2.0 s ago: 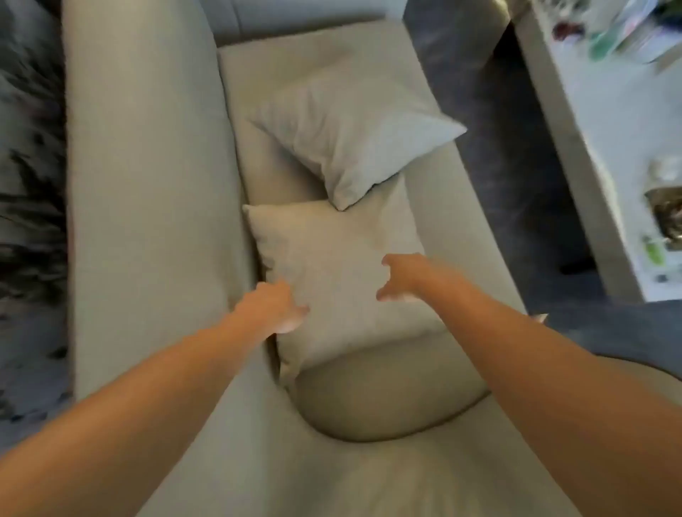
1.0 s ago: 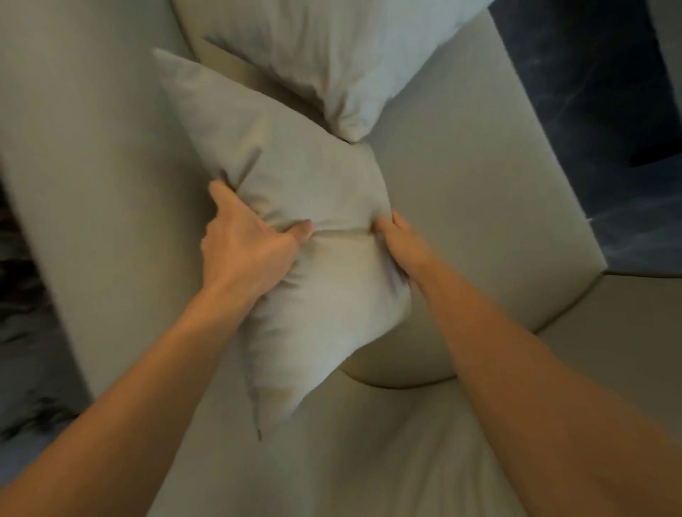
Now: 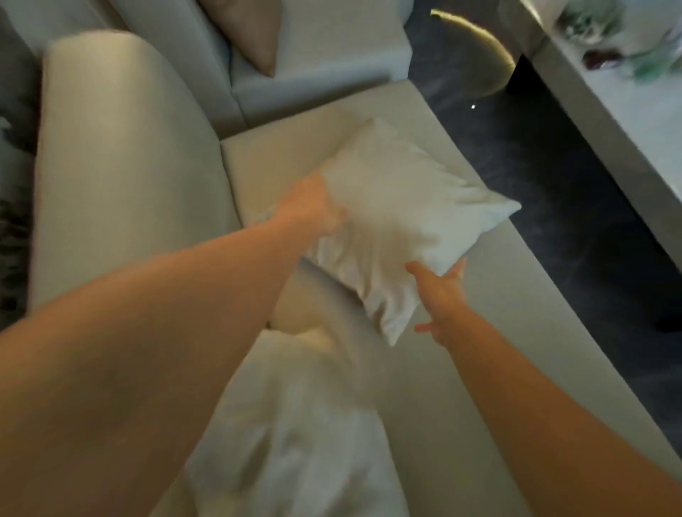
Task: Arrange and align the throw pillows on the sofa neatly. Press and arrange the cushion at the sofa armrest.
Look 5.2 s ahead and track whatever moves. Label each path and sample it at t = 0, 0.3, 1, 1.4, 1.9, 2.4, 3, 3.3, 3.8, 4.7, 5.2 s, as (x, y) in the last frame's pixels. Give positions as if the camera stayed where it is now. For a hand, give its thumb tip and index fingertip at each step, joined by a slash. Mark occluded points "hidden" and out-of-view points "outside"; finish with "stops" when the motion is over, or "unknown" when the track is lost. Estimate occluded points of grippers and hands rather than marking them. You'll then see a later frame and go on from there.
light grey throw pillow: (394, 219) (392, 222) (200, 94) (205, 142) (216, 130) stops
cream curved sofa section: (373, 362) (373, 362) (373, 362) (373, 362) (373, 362) (373, 362) (417, 371) (417, 380) (380, 343) (338, 345) (346, 372)
left hand: (346, 206)/(318, 192) (345, 199)/(315, 193) (205, 109)/(193, 117) (183, 201)/(182, 199) (55, 412)/(81, 403) outside unknown
right hand: (408, 263)/(454, 256) (394, 251)/(434, 265) (268, 147)/(272, 167) (210, 202)/(231, 194) (348, 458)/(349, 465) unknown

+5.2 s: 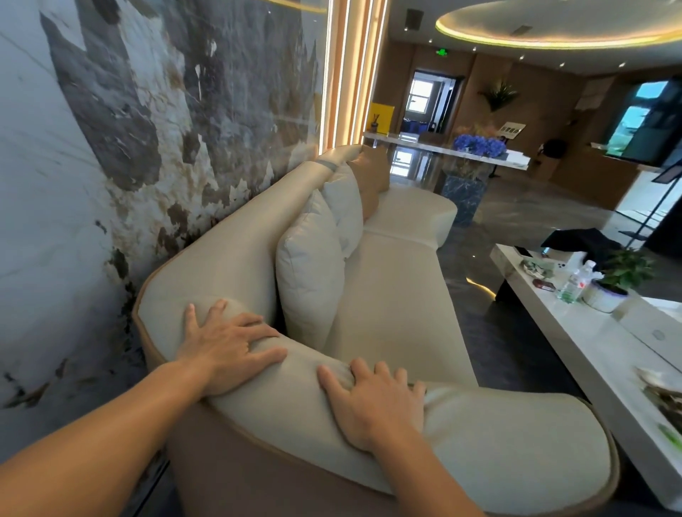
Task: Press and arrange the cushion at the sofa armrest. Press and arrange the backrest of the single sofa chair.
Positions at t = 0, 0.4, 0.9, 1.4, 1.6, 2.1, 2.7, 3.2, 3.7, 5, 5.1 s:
left hand: (284, 346)/(281, 330) (285, 340)/(283, 324) (283, 326)/(280, 315) (265, 333)/(271, 321) (277, 396)/(269, 393) unknown
right hand: (324, 366)/(349, 373) (326, 360)/(348, 369) (323, 345)/(343, 355) (330, 371)/(342, 350) (380, 440)/(389, 421) unknown

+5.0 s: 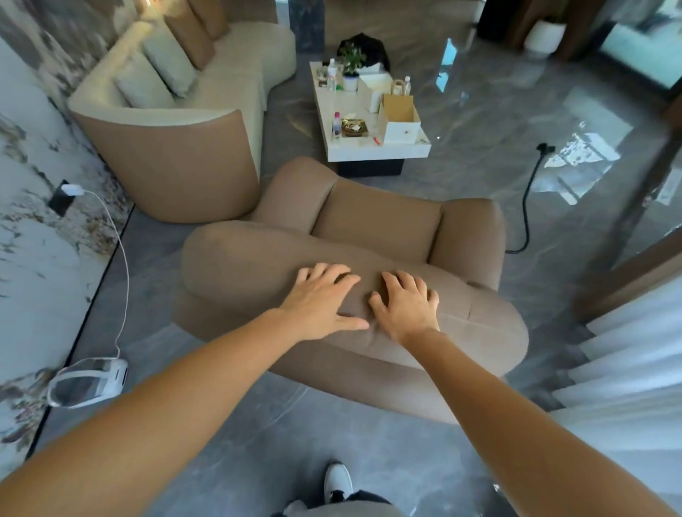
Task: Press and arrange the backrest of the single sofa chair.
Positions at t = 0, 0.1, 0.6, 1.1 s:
brown padded armchair: (357, 277) (365, 279) (396, 290) (402, 292)
left hand: (368, 320)/(357, 272) (363, 316)/(353, 269) (360, 320)/(358, 276) (369, 327)/(367, 287)
right hand: (375, 291)/(386, 276) (384, 295)/(398, 276) (397, 307)/(410, 281) (410, 310)/(418, 284)

